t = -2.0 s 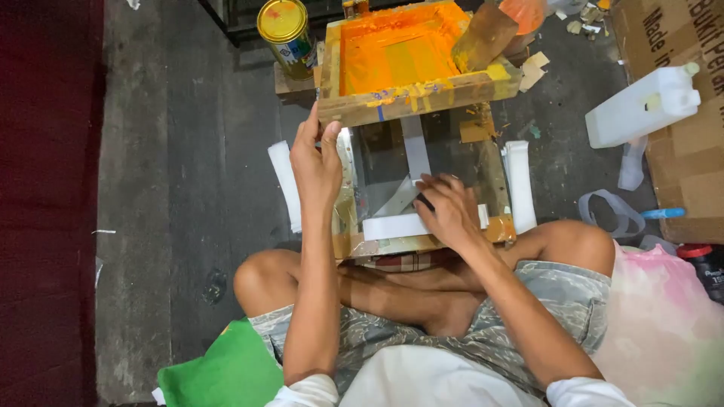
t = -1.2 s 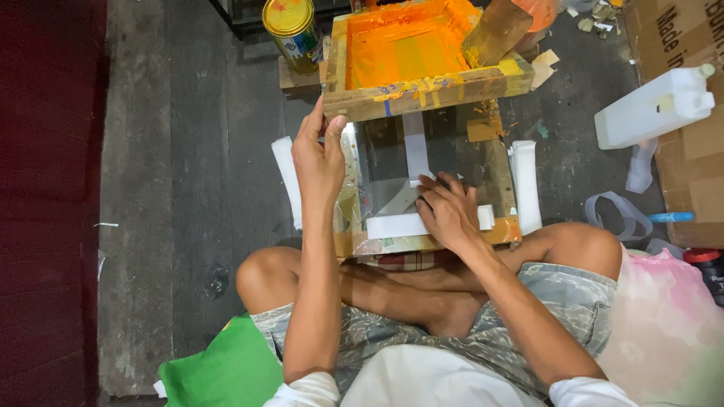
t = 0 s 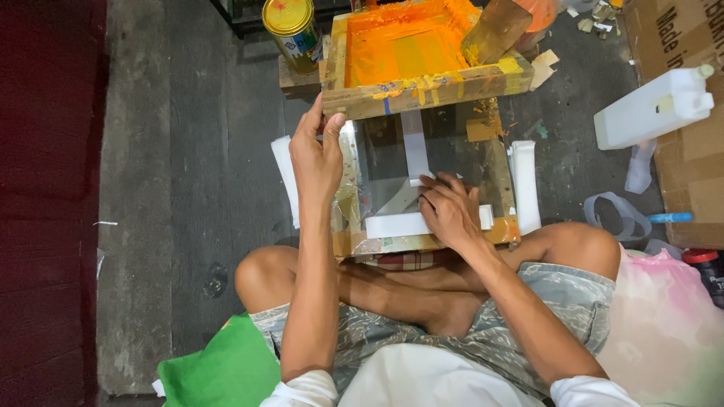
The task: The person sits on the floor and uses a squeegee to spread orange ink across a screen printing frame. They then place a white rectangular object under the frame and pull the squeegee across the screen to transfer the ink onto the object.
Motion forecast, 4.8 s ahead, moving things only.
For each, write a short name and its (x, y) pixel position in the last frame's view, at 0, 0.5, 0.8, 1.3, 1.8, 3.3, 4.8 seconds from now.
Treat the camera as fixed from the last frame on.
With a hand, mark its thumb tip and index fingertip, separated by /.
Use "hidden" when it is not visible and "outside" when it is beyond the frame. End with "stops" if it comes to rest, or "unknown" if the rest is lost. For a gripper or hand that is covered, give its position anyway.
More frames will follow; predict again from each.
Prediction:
wooden screen printing frame with orange ink: (414, 53) (414, 79) (411, 102) (409, 98) stops
wooden squeegee: (496, 32) (496, 32) (496, 32) (496, 32) (428, 92) (415, 148) (419, 150)
thin white fabric strip: (414, 145) (419, 168) hidden hidden hidden hidden hidden
left hand: (335, 114)/(320, 93) (351, 161)/(339, 140) (362, 192)/(351, 173) (385, 159)/(343, 145) (385, 119)/(360, 90) (397, 163)/(390, 147) (400, 163)/(394, 147)
right hand: (421, 198)/(421, 198) (427, 211)/(421, 208) (428, 215)/(423, 212) (488, 146)/(509, 122) (436, 104)/(435, 89) (432, 159)/(433, 130) (437, 158)/(438, 128)

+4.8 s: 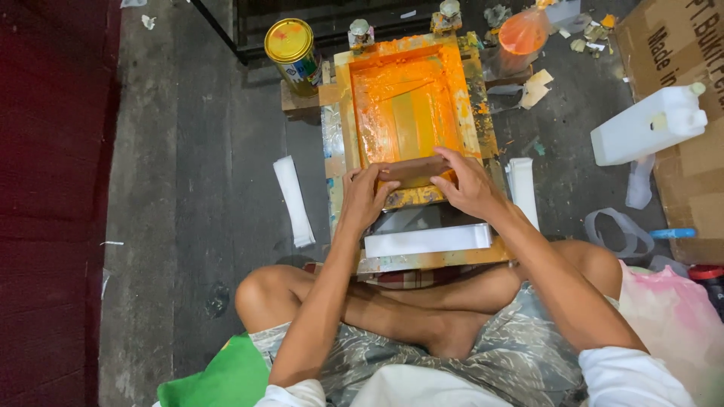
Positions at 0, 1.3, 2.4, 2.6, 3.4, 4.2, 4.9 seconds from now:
wooden squeegee: (413, 172) (410, 139) (405, 114) (404, 111) (413, 178) (406, 115) (410, 156)
left hand: (397, 183)/(390, 167) (384, 149)/(388, 135) (389, 131)/(379, 111) (378, 121)/(382, 108) (387, 186)/(390, 170) (387, 131)/(382, 115) (387, 167)/(387, 153)
right hand: (432, 178)/(433, 149) (431, 144)/(427, 126) (424, 128)/(427, 98) (425, 115)/(423, 104) (435, 179)/(430, 158) (427, 123)/(426, 102) (438, 152)/(428, 145)

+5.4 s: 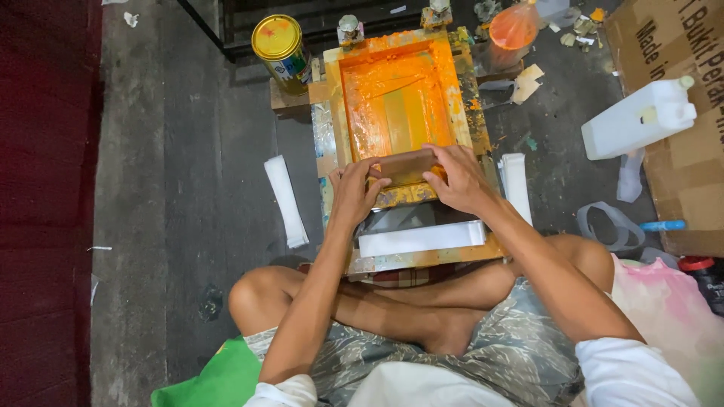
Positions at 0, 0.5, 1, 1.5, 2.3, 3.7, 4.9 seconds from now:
wooden squeegee: (404, 167) (396, 123) (399, 118) (404, 168) (399, 113) (401, 129) (406, 174)
left hand: (389, 180)/(381, 161) (378, 132)/(371, 121) (369, 127)/(374, 116) (384, 174)/(381, 170) (370, 121)/(375, 110) (380, 142)/(375, 123) (386, 186)/(381, 171)
right hand: (425, 172)/(424, 149) (414, 130)/(419, 107) (420, 119)/(418, 102) (422, 173)/(426, 147) (425, 111)/(418, 101) (416, 137)/(423, 113) (424, 181)/(421, 149)

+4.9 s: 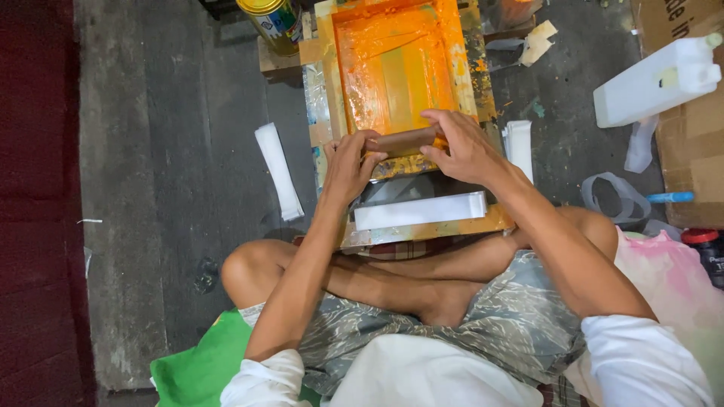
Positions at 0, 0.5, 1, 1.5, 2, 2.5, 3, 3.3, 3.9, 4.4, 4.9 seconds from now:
wooden squeegee: (405, 142) (399, 92) (398, 84) (405, 141) (400, 108) (396, 74) (404, 116) (405, 137) (397, 83) (399, 87) (405, 140)
left hand: (384, 155)/(378, 139) (379, 111)/(369, 88) (364, 95)/(372, 82) (379, 150)/(378, 138) (381, 127)/(371, 106) (364, 86)/(368, 73) (379, 125)/(379, 111) (384, 149)/(378, 133) (378, 100)/(370, 81) (370, 94)/(374, 81) (378, 149)/(377, 133)
right hand: (425, 149)/(422, 114) (416, 106)/(420, 75) (425, 87)/(423, 70) (429, 138)/(427, 128) (421, 118)/(420, 87) (418, 75)/(417, 57) (427, 115)/(424, 103) (429, 144)/(424, 119) (416, 90)/(417, 67) (420, 89)/(421, 76) (424, 146)/(426, 128)

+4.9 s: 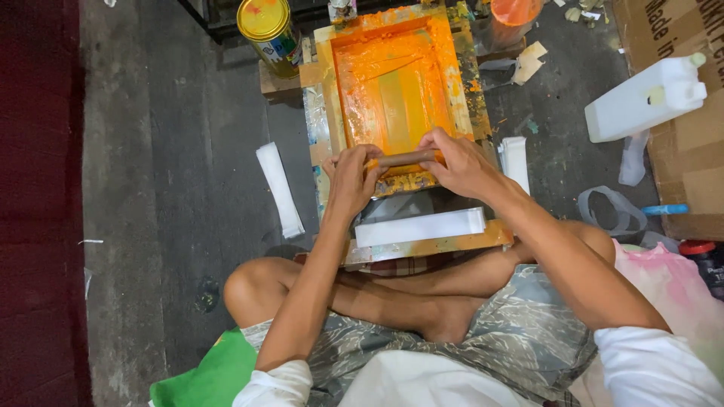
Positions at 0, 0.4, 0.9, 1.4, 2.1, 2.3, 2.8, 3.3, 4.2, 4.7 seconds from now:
wooden squeegee: (405, 159) (400, 133) (391, 78) (398, 118) (402, 140) (398, 115) (395, 92) (401, 152) (389, 91) (396, 120)
left hand: (379, 169)/(378, 153) (382, 153)/(371, 131) (367, 105)/(363, 88) (373, 135)/(381, 121) (383, 161)/(372, 133) (382, 142)/(369, 115) (367, 113)/(374, 96) (375, 162)/(378, 147) (368, 113)/(368, 104) (369, 137)/(374, 124)
right hand: (424, 166)/(425, 149) (417, 145)/(416, 117) (408, 99)/(413, 74) (421, 125)/(415, 117) (421, 151)/(415, 121) (415, 128)/(413, 100) (418, 103)/(418, 89) (423, 154)/(420, 140) (412, 103)/(411, 89) (422, 129)/(415, 121)

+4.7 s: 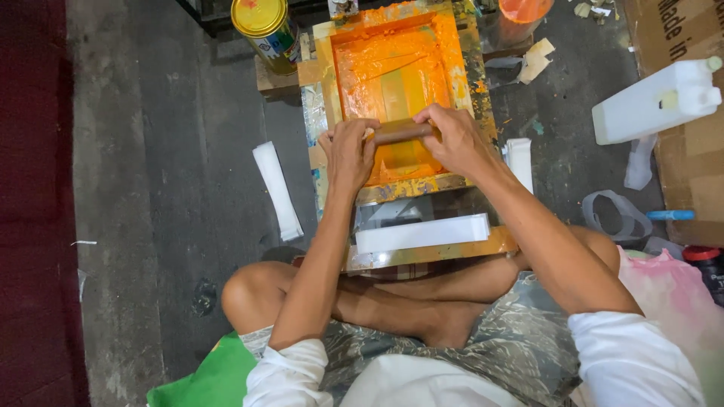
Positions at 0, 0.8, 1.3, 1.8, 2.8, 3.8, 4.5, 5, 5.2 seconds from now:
wooden screen printing frame with orange ink: (393, 101) (393, 101) (393, 101) (393, 101) (393, 104) (395, 110) (403, 105) (379, 136) (365, 149)
wooden squeegee: (403, 131) (410, 184) (464, 153) (462, 151) (468, 148) stops
thin white fabric strip: hidden hidden hidden hidden hidden (412, 197) (404, 176) (395, 163) (303, 140)
left hand: (371, 140)/(377, 127) (386, 180)/(380, 166) (353, 176)/(340, 142) (349, 173)/(345, 147) (347, 172)/(346, 148) (362, 193)/(317, 156) (339, 147)/(282, 110) (363, 204)/(315, 165) (326, 195)/(303, 160)
right hand: (427, 134)/(420, 126) (420, 171)/(415, 155) (461, 149)/(481, 151) (452, 159)/(484, 140) (455, 160)/(495, 139) (432, 224)/(428, 217) (420, 216)/(418, 215) (451, 140)/(454, 137) (345, 151)/(343, 144)

